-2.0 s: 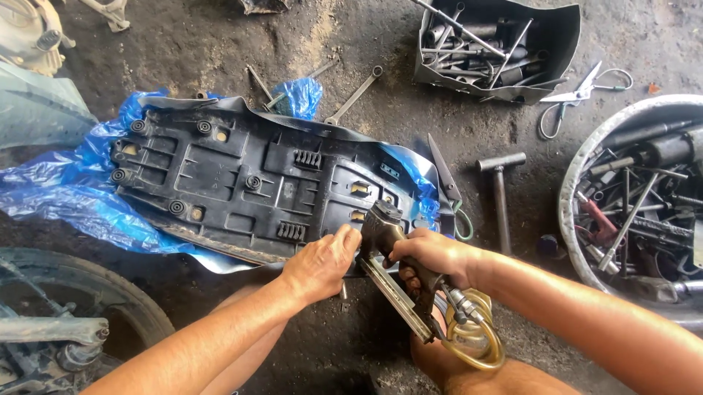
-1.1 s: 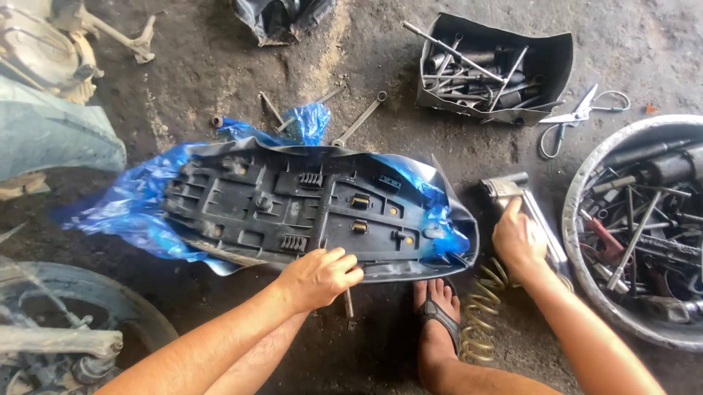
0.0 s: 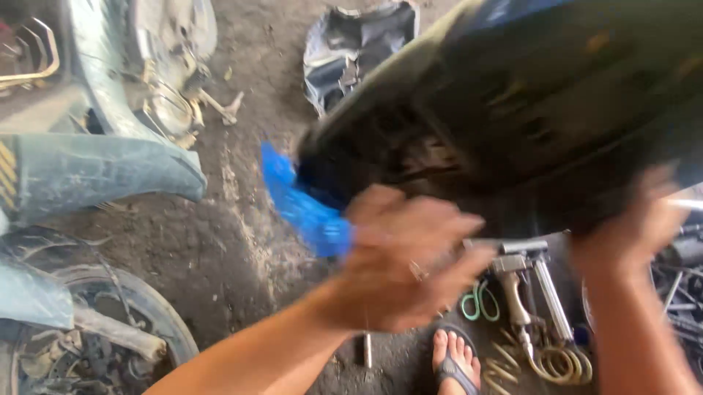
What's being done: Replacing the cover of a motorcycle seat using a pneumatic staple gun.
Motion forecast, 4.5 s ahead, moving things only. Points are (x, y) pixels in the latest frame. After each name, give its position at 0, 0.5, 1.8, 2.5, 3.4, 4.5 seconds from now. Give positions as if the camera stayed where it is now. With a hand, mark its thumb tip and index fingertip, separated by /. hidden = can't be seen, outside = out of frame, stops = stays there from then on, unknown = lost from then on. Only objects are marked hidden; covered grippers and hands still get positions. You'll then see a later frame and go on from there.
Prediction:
black motorcycle seat with cover and blue plastic liner: (505, 121) (432, 224) (453, 224) (443, 216) (429, 187) (418, 186)
left hand: (463, 271)/(488, 254) (356, 245)/(364, 245) (345, 181)/(330, 165) (318, 186)/(313, 196) (300, 177)/(292, 196) (311, 188)/(299, 206)
right hand: (651, 165)/(633, 133) (430, 123)/(437, 136) (358, 218)/(377, 179) (338, 177)/(359, 180) (314, 162)/(337, 160) (312, 176)/(340, 179)

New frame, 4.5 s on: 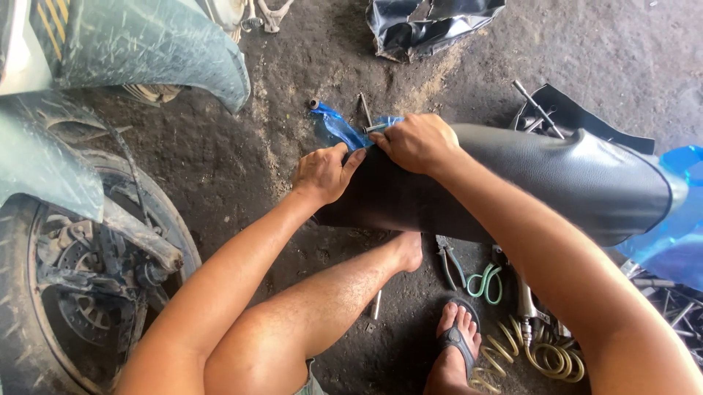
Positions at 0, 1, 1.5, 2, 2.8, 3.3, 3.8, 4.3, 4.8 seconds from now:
black motorcycle seat with cover and blue plastic liner: (489, 184) (442, 159) (412, 195) (396, 194) (389, 184) (386, 184) (399, 182) stops
pneumatic staple gun with coiled yellow hose: (529, 298) (529, 298) (529, 298) (529, 298) (529, 298) (529, 298) (553, 301) (551, 279) (442, 263)
left hand: (363, 152)/(339, 168) (372, 256)/(383, 209) (384, 296)/(395, 248) (371, 283)/(394, 257) (367, 275)/(394, 248) (370, 271)/(390, 246) (374, 271)/(397, 250) stops
right hand: (371, 139)/(397, 151) (390, 215)/(419, 212) (395, 256)/(417, 253) (443, 213)/(445, 215) (425, 227)/(421, 220) (436, 224)/(434, 232) (520, 304)/(545, 291) (536, 293)/(556, 264) (434, 264)/(437, 269)

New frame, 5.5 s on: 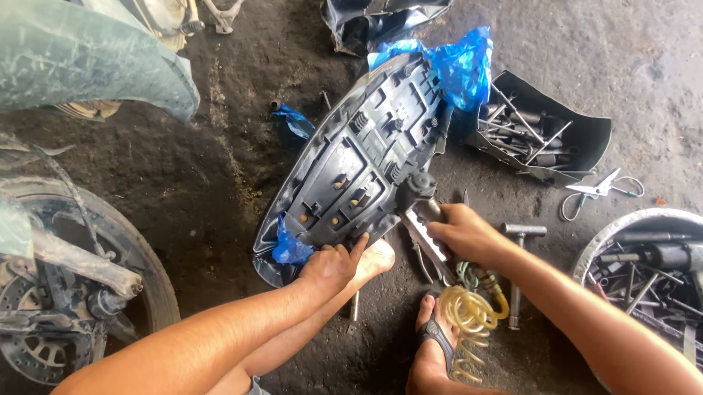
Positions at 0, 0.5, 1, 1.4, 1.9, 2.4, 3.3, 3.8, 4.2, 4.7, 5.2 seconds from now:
black motorcycle seat with cover and blue plastic liner: (354, 165) (355, 163) (361, 163) (363, 162) (366, 162) (373, 157) (383, 160) (384, 161) (369, 176) (371, 207) (391, 213)
pneumatic staple gun with coiled yellow hose: (428, 223) (409, 232) (409, 234) (397, 250) (390, 250) (398, 251) (375, 260) (373, 258) (433, 266) (505, 275) (511, 271)
left hand: (343, 260)/(366, 233) (344, 262)/(364, 235) (349, 260)/(358, 237) (348, 257)/(349, 251) (346, 257)/(347, 251) (321, 281)/(334, 254) (316, 197)/(294, 162) (306, 195)/(299, 189) (300, 207)/(298, 214) (328, 280)/(328, 279) (402, 316)/(391, 309)
right hand: (431, 230)/(430, 232) (405, 235)/(409, 241) (404, 236)/(407, 240) (398, 256)/(401, 259) (386, 253)/(396, 263) (397, 255)/(391, 252) (373, 262)/(380, 270) (371, 259)/(382, 266) (454, 300)/(446, 253) (483, 278)/(502, 246) (460, 204)/(454, 205)

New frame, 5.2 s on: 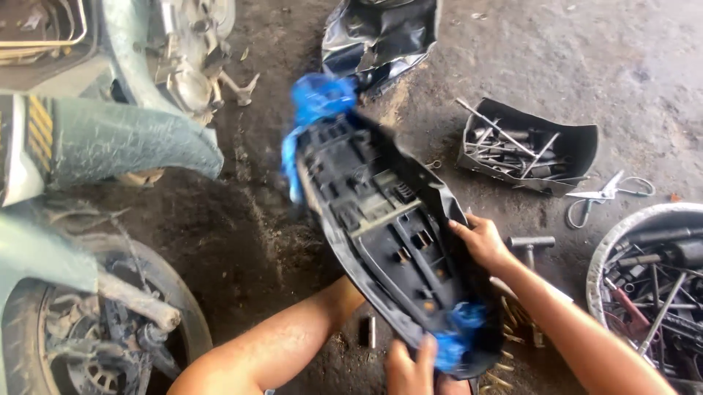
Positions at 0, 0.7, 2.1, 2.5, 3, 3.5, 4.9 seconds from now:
black motorcycle seat with cover and blue plastic liner: (393, 239) (388, 262) (378, 270) (378, 263) (378, 264) (379, 263) (365, 264)
pneumatic staple gun with coiled yellow hose: (525, 291) (525, 291) (525, 291) (525, 291) (525, 291) (525, 291) (484, 271)
left hand: (413, 335)/(404, 331) (439, 192)/(422, 200) (434, 238)/(437, 236) (436, 237)/(440, 229) (438, 239)/(437, 231) (438, 239)/(435, 230) (433, 249)/(431, 236)
right hand: (454, 222)/(450, 224) (450, 222)/(440, 212) (445, 249)/(443, 243) (442, 246)/(441, 240) (442, 247)/(441, 240) (462, 238)/(467, 227) (472, 267)/(473, 263)

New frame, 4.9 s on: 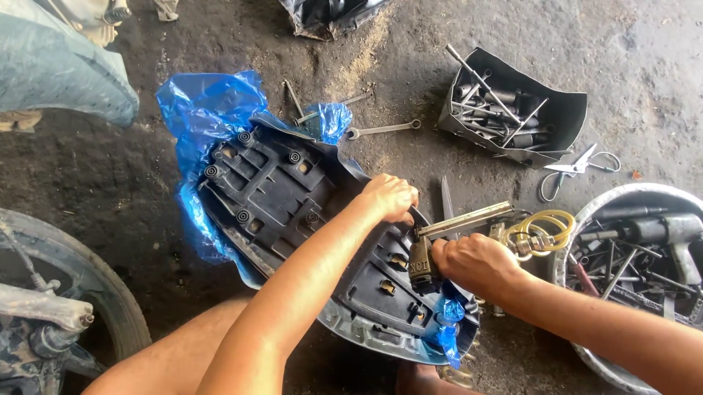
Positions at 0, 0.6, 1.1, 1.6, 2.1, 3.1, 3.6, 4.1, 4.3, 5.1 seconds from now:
pneumatic staple gun with coiled yellow hose: (450, 241) (438, 243) (450, 242) (436, 230) (449, 256) (441, 215) (432, 211) (428, 212) (434, 225) (444, 225)
left hand: (410, 226)/(408, 210) (408, 225)/(408, 206) (407, 224)/(411, 208) (403, 220)/(410, 207) (416, 211)/(408, 201) (399, 211)/(391, 193) (394, 205)/(389, 193) (390, 202)/(390, 191) (396, 210)/(392, 191) (405, 212)/(399, 191)
right hand: (454, 253)/(455, 249) (436, 256)/(441, 254) (451, 251)/(457, 253) (432, 244)/(438, 244) (461, 265)/(457, 258) (448, 226)/(441, 215) (430, 225)/(437, 226) (424, 228)/(430, 228) (440, 240)/(438, 228) (448, 236)/(450, 233)

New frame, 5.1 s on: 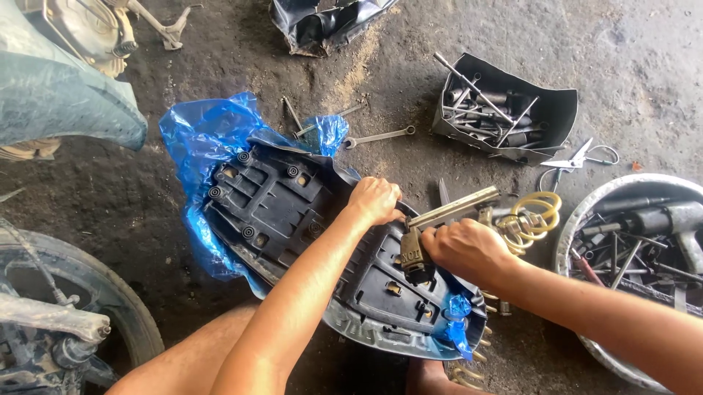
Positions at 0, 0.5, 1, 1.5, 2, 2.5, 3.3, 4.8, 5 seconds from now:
black motorcycle seat with cover and blue plastic liner: (335, 244) (336, 244) (337, 245) (334, 253) (342, 256) (353, 252) (346, 255) (321, 240) (318, 241)
pneumatic staple gun with coiled yellow hose: (439, 230) (430, 225) (440, 227) (558, 283) (544, 286) (591, 293) stops
left hand: (403, 219)/(395, 199) (395, 214)/(392, 202) (387, 219)/(394, 205) (468, 258)/(449, 244) (471, 275)/(461, 263) (475, 241)/(471, 229) (487, 272)/(480, 260) (466, 307)/(459, 287) (461, 290)/(457, 290)
right hand: (444, 241)/(447, 238) (432, 241)/(437, 238) (439, 240)/(443, 235) (549, 287)/(543, 279) (525, 296)/(540, 272) (517, 257)/(495, 260) (489, 279)/(486, 270) (468, 303)/(469, 298) (468, 306)/(466, 298)

